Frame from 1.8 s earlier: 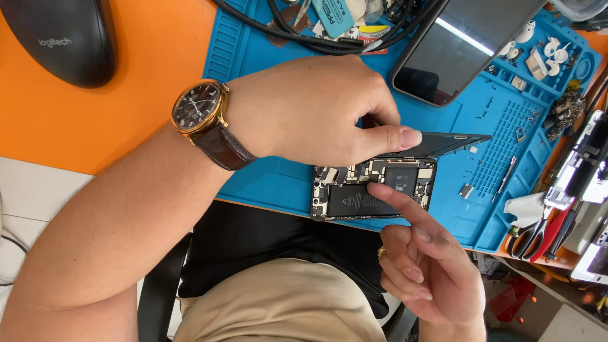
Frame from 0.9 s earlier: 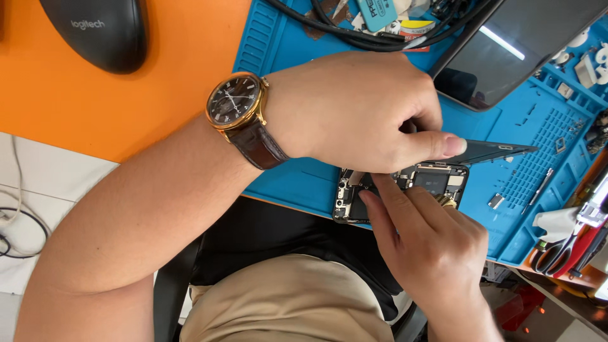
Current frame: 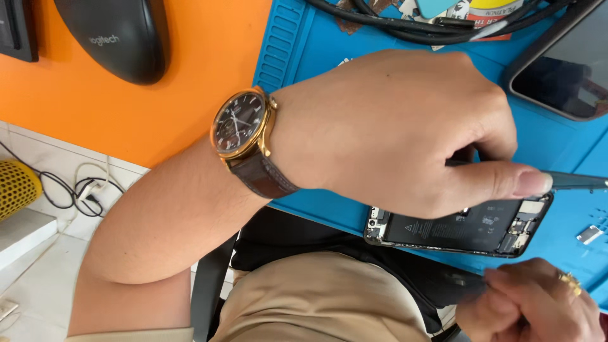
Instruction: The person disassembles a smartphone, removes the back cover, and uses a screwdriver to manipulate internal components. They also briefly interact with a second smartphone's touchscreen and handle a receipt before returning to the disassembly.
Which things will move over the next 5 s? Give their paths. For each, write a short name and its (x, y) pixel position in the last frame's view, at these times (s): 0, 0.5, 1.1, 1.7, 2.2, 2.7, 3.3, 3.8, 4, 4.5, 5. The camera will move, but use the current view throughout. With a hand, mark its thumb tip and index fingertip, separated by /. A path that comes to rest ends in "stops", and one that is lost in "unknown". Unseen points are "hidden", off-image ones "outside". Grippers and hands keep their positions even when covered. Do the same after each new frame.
detached phone display panel: (556, 181) (563, 174) (568, 176) (550, 185) (566, 180) (573, 184) (567, 189) (562, 189) (564, 188) (562, 189) (567, 190)
small black flex cable: (458, 279) (477, 300) (501, 327) outside outside stops
left hand: (537, 187)/(425, 161) (529, 171)/(444, 172) (569, 180)/(489, 205) (530, 188)/(474, 199) (531, 186)/(415, 187) (543, 193)/(426, 195) (539, 198)/(419, 185) (537, 198)/(417, 185) (538, 197)/(424, 192) (537, 198)/(423, 207) (541, 200)/(415, 193)
right hand: (501, 283)/(497, 274) (449, 300)/(475, 307) (486, 329)/(541, 333) outside (563, 246)/(564, 242) (465, 197)/(470, 206) (471, 215)/(470, 226) (485, 218)/(476, 220) (468, 211)/(472, 215) (456, 217)/(469, 237) (451, 220)/(469, 233)

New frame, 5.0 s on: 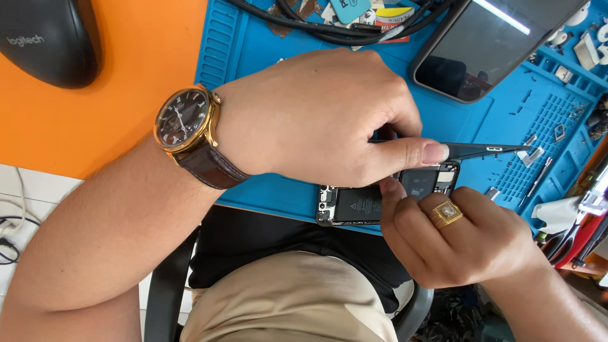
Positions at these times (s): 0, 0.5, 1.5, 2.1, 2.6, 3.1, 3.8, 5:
detached phone display panel: (453, 151) (457, 147) (439, 152) (444, 152) stops
left hand: (441, 163)/(349, 169) (444, 156)/(353, 148) (428, 161)/(344, 163) (434, 162)/(348, 156) (434, 164)/(346, 159) stops
right hand: (383, 192)/(398, 201) (400, 213)/(376, 199) (363, 197)/(367, 187) (416, 220)/(388, 206) (400, 211)/(380, 197) (375, 217)/(397, 219) (399, 214)/(386, 201) (416, 223)/(384, 205)

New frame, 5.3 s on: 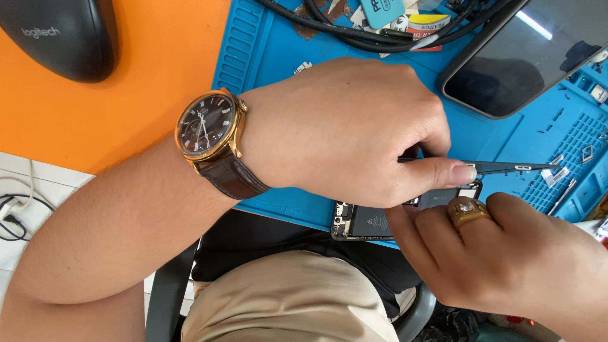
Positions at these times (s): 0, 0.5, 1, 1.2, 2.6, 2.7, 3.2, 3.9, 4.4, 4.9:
detached phone display panel: (480, 168) (483, 170) (542, 170) outside (568, 337) (556, 338) outside outside outside outside
left hand: (467, 179)/(373, 168) (467, 181)/(372, 167) (512, 166)/(395, 164) outside/(426, 168) (438, 299)/(514, 318) (447, 297)/(517, 329) outside outside (232, 335)/(308, 233) (244, 228)/(254, 163)
right hand: (418, 226)/(407, 210) (394, 263)/(384, 250) (385, 258)/(379, 256) (429, 244)/(453, 223) (538, 204)/(539, 175) (531, 211)/(546, 188) outside/(500, 323) outside outside outside

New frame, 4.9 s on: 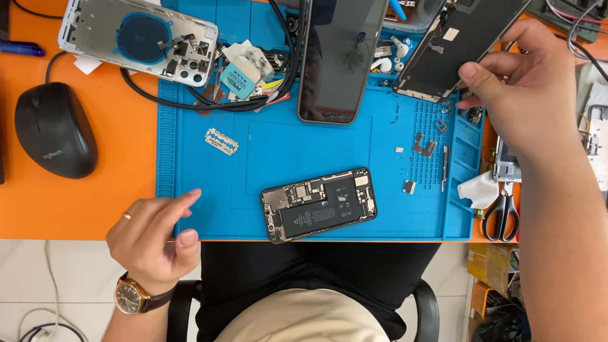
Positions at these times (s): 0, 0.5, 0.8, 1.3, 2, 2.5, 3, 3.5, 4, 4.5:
detached phone display panel: (458, 43) (460, 44) (490, 47) (537, 73) (519, 82) (515, 85) (517, 79) (515, 66) (446, 93) (280, 110)
left hand: (185, 236)/(196, 198) (197, 233)/(205, 201) (238, 237)/(231, 194) (408, 171)/(401, 78) (416, 161)/(386, 99) (412, 164)/(395, 100) (406, 174)/(400, 108) (402, 177)/(390, 109) (356, 129)/(385, 101) (180, 155)/(231, 113)
right hand: (463, 69)/(478, 44) (457, 70)/(470, 34) (491, 80)/(517, 55) (539, 94)/(582, 61) (526, 108)/(556, 80) (520, 111)/(543, 87) (517, 109)/(554, 79) (516, 105)/(556, 75) (469, 115)/(471, 137) (351, 133)/(346, 74)

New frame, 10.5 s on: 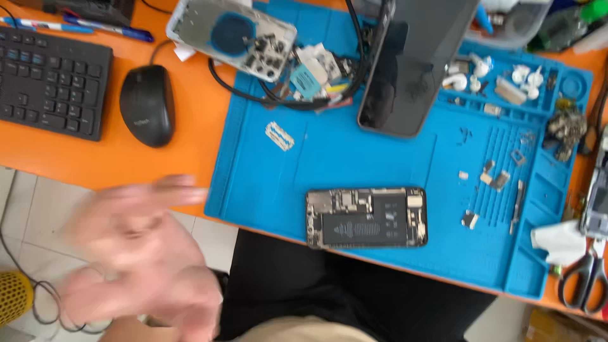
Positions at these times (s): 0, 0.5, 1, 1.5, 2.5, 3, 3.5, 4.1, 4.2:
opened phone body with exposed battery: (367, 218) (356, 224) (344, 221) (376, 226) (358, 217) stops
dark-handled precision screwdriver: hidden hidden hidden hidden outside (526, 291) (454, 300) (461, 305) (461, 304)
left hand: (192, 311)/(153, 260) (328, 266)/(330, 217) (303, 238)/(344, 207) (327, 234)/(391, 201) (298, 247)/(309, 177) (352, 209)/(353, 132) (376, 180)/(406, 105) (377, 168)/(402, 89) (368, 182)/(398, 118)
right hand: (527, 316)/(519, 302) (401, 298)/(394, 287) (385, 212)/(362, 190) (431, 217)/(399, 199) outside unknown

